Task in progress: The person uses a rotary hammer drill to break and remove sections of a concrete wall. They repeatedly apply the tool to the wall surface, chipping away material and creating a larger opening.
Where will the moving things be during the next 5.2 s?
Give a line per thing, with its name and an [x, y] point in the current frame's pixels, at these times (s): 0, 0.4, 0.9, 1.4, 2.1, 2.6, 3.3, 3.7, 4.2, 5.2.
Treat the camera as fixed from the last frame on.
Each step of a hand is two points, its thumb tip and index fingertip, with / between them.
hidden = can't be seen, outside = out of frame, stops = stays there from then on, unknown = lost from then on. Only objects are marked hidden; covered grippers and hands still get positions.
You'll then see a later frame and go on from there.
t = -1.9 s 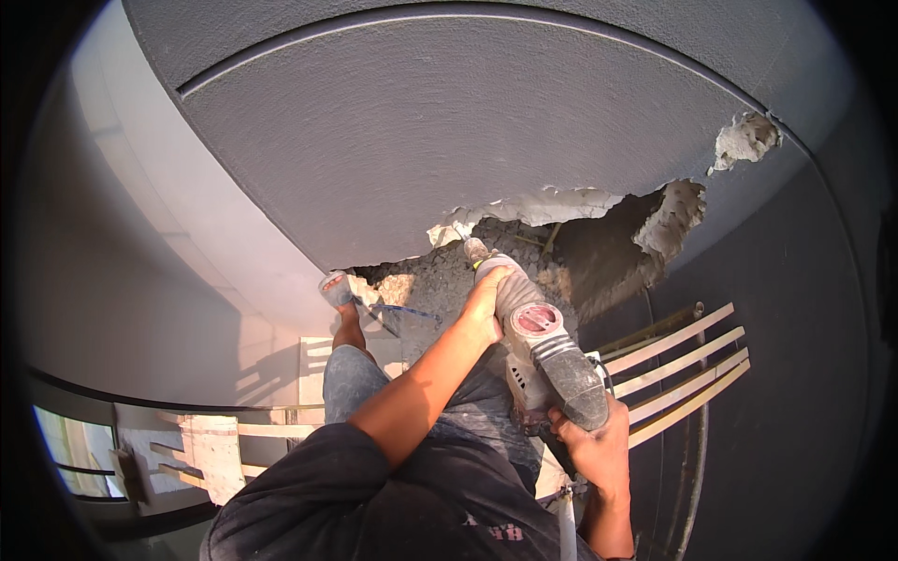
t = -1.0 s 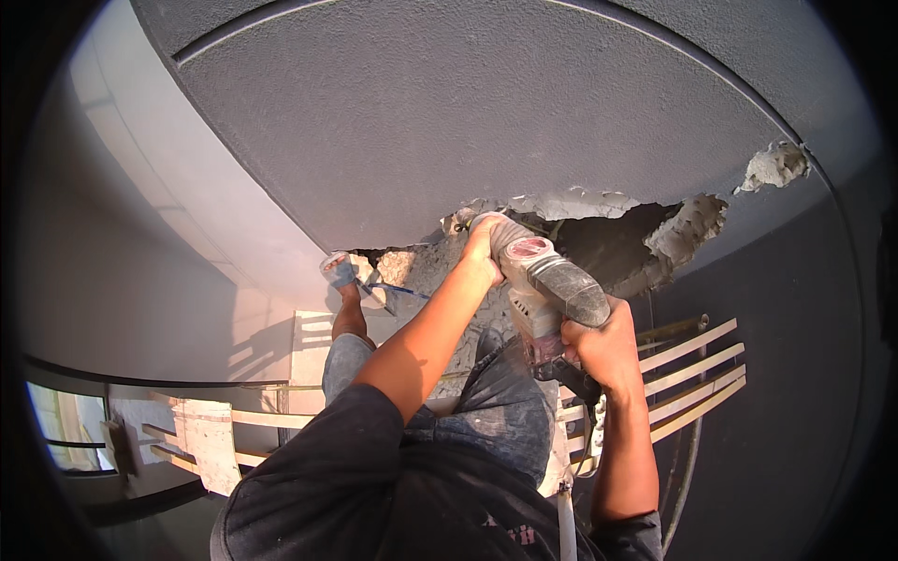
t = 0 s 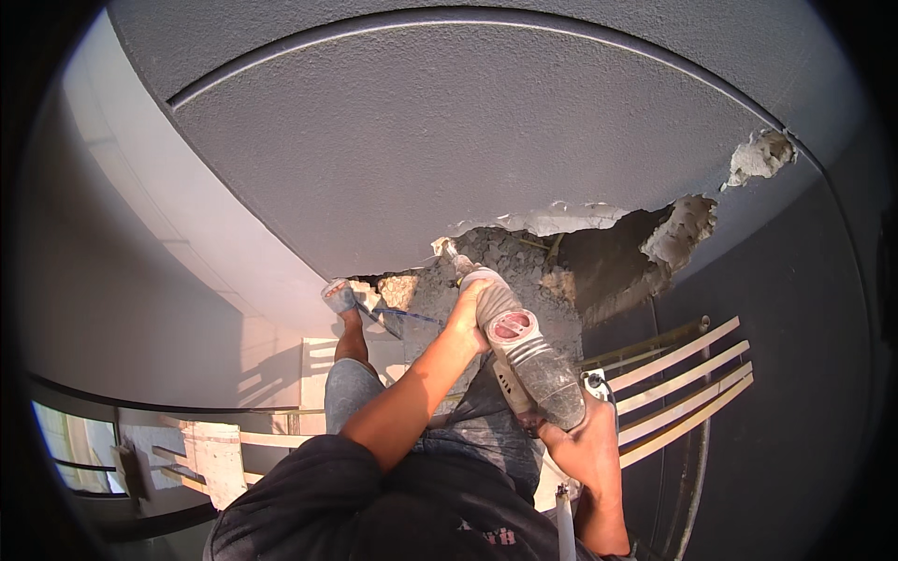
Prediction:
grey rotary hammer drill with red dial: [516, 337] [523, 390] [530, 406] [521, 402] [523, 397] [522, 383] [515, 371] [509, 371] [507, 361] [519, 349]
left hand: [491, 278]/[502, 288] [498, 321]/[507, 328] [512, 326]/[515, 328] [504, 322]/[507, 325] [502, 318]/[505, 321] [501, 309]/[502, 313] [494, 292]/[496, 299] [488, 293]/[490, 299] [485, 281]/[490, 289] [488, 275]/[494, 279]
right hand: [541, 423]/[551, 401] [546, 489]/[551, 477] [531, 503]/[535, 490] [524, 497]/[527, 484] [526, 491]/[531, 479] [528, 485]/[533, 471] [526, 478]/[533, 464] [521, 466]/[524, 454] [519, 460]/[525, 445] [539, 436]/[533, 427]

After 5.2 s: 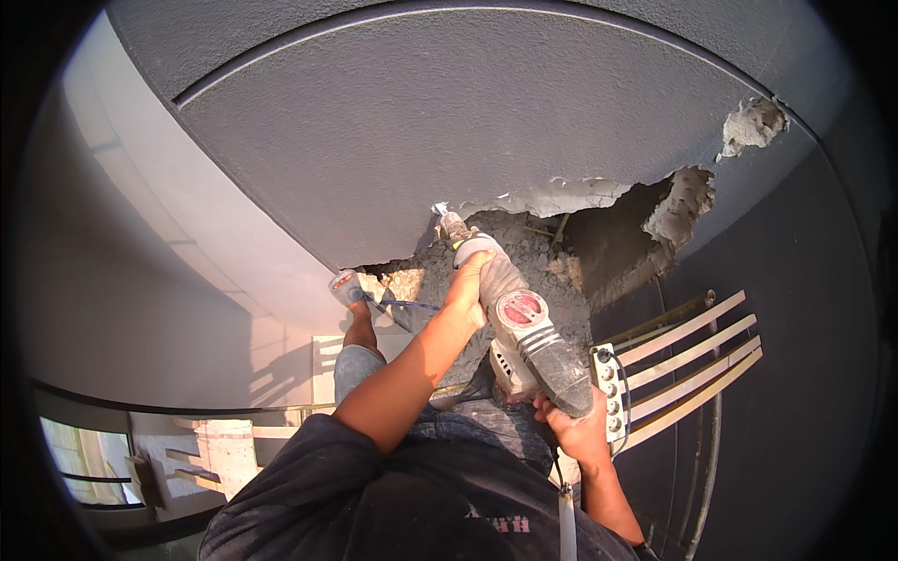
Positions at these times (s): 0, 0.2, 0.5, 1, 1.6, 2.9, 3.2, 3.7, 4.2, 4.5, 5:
grey rotary hammer drill with red dial: [523, 320] [522, 317] [523, 322] [523, 330] [522, 325] [558, 363] [556, 365] [559, 355] [553, 355] [545, 345] [530, 320]
left hand: [489, 251]/[495, 255] [489, 249]/[496, 255] [491, 249]/[498, 258] [495, 263]/[501, 269] [493, 262]/[502, 269] [539, 291]/[538, 292] [533, 289]/[530, 292] [535, 280]/[533, 282] [529, 280]/[525, 281] [519, 270]/[517, 274] [505, 246]/[507, 253]
right hand: [550, 405]/[543, 396] [547, 403]/[543, 394] [548, 414]/[546, 399] [546, 430]/[545, 415] [546, 431]/[546, 415] [570, 459]/[568, 456] [566, 462]/[568, 454] [576, 452]/[573, 444] [568, 447]/[566, 441] [558, 437]/[557, 432] [543, 406]/[541, 399]

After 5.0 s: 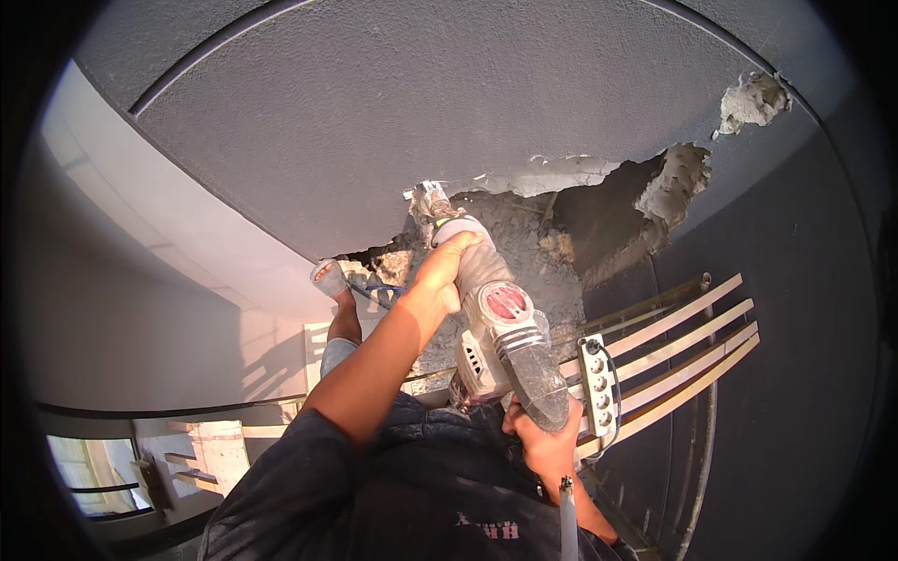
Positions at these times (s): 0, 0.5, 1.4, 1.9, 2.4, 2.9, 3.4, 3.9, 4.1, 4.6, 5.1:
grey rotary hammer drill with red dial: [502, 317] [496, 307] [547, 381] [543, 379] [544, 371] [546, 356] [536, 344] [526, 341] [526, 337] [521, 316] [554, 376]
left hand: [476, 235]/[480, 242] [468, 226]/[479, 235] [535, 291]/[533, 289] [528, 285]/[527, 287] [528, 275]/[528, 275] [525, 269]/[525, 270] [520, 256]/[520, 257] [510, 249]/[511, 252] [504, 244]/[508, 249] [498, 229]/[501, 233] [538, 300]/[545, 309]
right hand: [516, 412]/[513, 405] [523, 408]/[527, 389] [547, 490]/[553, 464] [542, 483]/[542, 477] [540, 478]/[545, 466] [542, 469]/[545, 462] [533, 456]/[534, 451] [537, 438]/[537, 436] [537, 439]/[539, 431] [536, 417]/[538, 407] [559, 471]/[562, 454]

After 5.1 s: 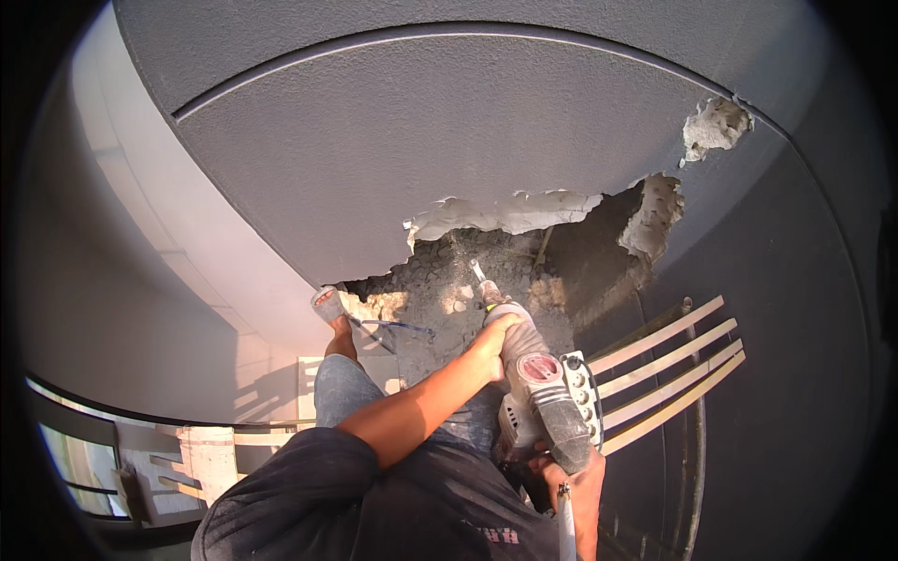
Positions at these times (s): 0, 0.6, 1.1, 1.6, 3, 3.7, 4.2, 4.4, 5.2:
grey rotary hammer drill with red dial: [537, 377] [480, 364] [461, 359] [450, 357] [431, 348] [433, 319] [439, 319] [440, 318] [461, 347]
left hand: [522, 314]/[529, 324] [451, 294]/[462, 301] [436, 293]/[446, 300] [428, 293]/[439, 300] [413, 281]/[428, 292] [414, 258]/[426, 267] [418, 261]/[429, 266] [419, 259]/[430, 266] [446, 296]/[459, 305]
right hand: [544, 461]/[547, 447] [502, 462]/[505, 451] [479, 456]/[485, 444] [462, 456]/[475, 437] [442, 445]/[457, 419] [445, 393]/[452, 377] [453, 397]/[464, 376] [454, 399]/[465, 377] [461, 412]/[466, 397]

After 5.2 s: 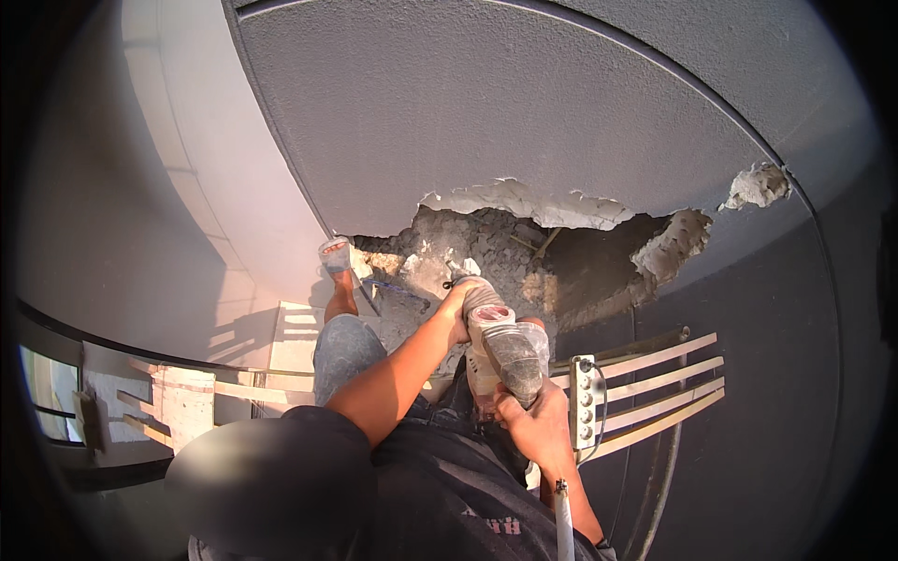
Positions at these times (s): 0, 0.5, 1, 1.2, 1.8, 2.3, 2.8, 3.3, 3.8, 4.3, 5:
grey rotary hammer drill with red dial: [497, 331] [492, 344] [486, 339] [484, 340] [479, 335] [471, 323] [465, 323] [457, 309] [443, 311] [457, 306] [466, 325]
left hand: [482, 275]/[491, 287] [466, 272]/[472, 282] [464, 267]/[468, 275] [461, 267]/[465, 276] [459, 262]/[463, 270] [454, 251]/[459, 261] [449, 250]/[454, 259] [442, 238]/[449, 248] [433, 240]/[441, 250] [442, 233]/[448, 241] [452, 253]/[457, 263]
right hand: [502, 399]/[504, 385] [511, 446]/[511, 429] [494, 441]/[501, 426] [488, 441]/[501, 422] [484, 432]/[497, 411] [480, 424]/[494, 401] [474, 422]/[485, 397] [464, 404]/[474, 383] [447, 401]/[457, 381] [463, 381]/[470, 364] [476, 417]/[476, 402]

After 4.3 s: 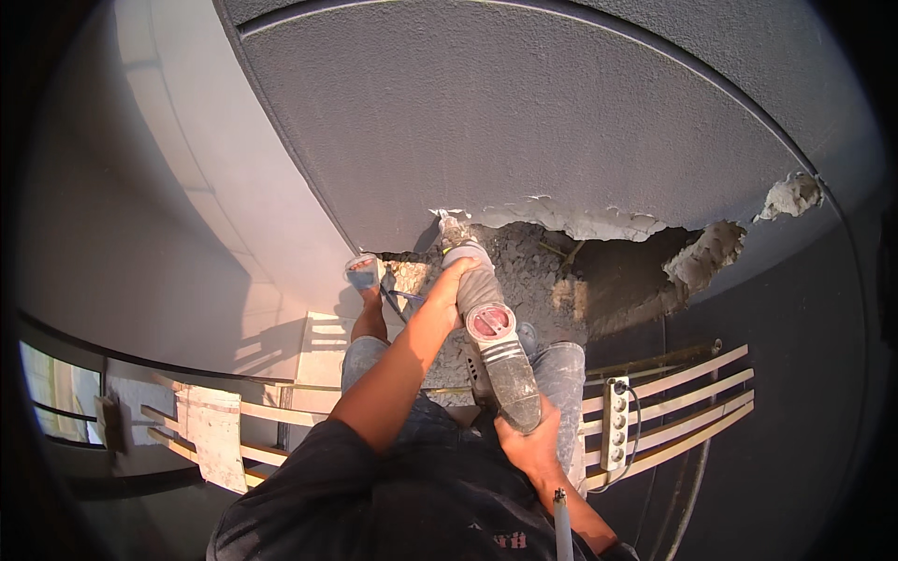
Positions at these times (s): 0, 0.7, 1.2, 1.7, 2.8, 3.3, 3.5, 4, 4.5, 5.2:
grey rotary hammer drill with red dial: [492, 330] [503, 351] [516, 358] [509, 378] [457, 343] [496, 373] [495, 366] [489, 367] [490, 354] [481, 338]
left hand: [476, 252]/[482, 258] [487, 274]/[492, 282] [498, 281]/[502, 289] [483, 298]/[490, 305] [438, 283]/[447, 290] [475, 294]/[481, 300] [476, 289]/[481, 294] [470, 291]/[476, 297] [470, 281]/[477, 288] [462, 264]/[471, 273]
right hand: [499, 410]/[507, 392] [512, 447]/[512, 431] [527, 457]/[526, 442] [523, 479]/[528, 466] [474, 437]/[484, 417] [502, 471]/[510, 452] [499, 469]/[509, 450] [488, 475]/[509, 448] [500, 454]/[512, 432] [492, 434]/[498, 414]

